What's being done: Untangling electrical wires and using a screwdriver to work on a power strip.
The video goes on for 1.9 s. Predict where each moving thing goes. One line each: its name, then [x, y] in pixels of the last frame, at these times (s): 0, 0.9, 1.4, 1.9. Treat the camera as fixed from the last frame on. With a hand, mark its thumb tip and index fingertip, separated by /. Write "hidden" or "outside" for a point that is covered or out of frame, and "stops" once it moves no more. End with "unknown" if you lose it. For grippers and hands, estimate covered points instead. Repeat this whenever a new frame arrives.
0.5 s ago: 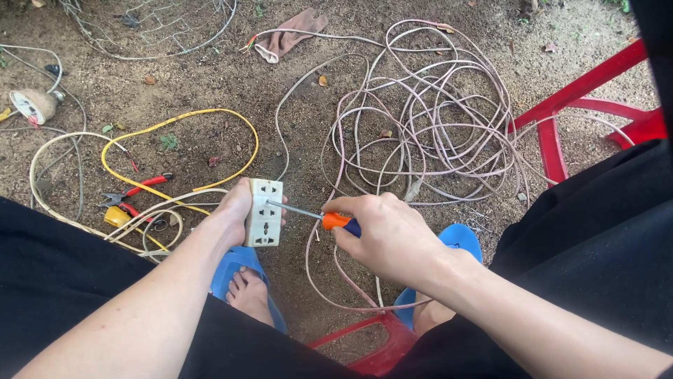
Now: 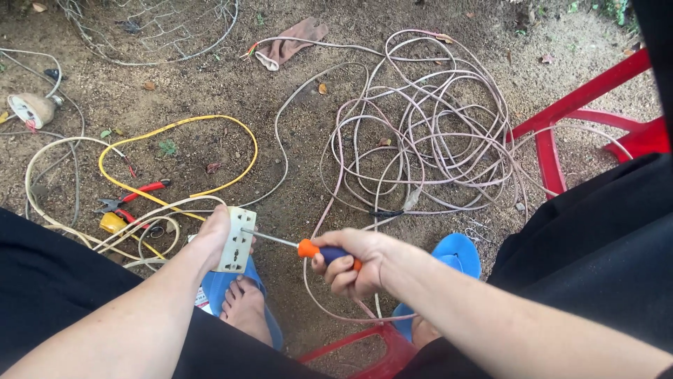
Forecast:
orange and blue screwdriver: [306, 248] [305, 234] [301, 233] [301, 229]
right hand: [316, 245]/[317, 262] [315, 239]/[323, 232] [312, 245]/[319, 228] [309, 236]/[317, 231]

